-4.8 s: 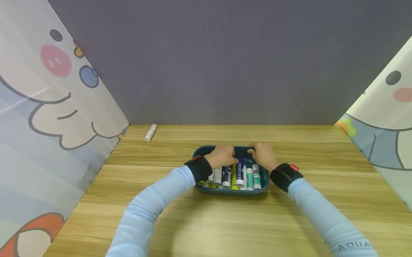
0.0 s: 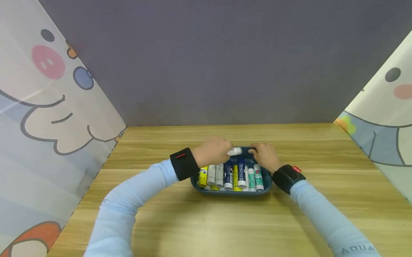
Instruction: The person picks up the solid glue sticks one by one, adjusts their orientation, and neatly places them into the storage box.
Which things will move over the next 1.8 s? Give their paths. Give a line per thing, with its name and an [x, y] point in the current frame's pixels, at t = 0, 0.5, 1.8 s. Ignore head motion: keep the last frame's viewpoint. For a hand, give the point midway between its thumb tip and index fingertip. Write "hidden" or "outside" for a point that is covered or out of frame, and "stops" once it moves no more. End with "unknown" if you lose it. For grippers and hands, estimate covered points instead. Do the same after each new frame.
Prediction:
white glue stick: [232, 151] [247, 160] [254, 167]
left hand: [231, 156] [242, 166] [250, 185]

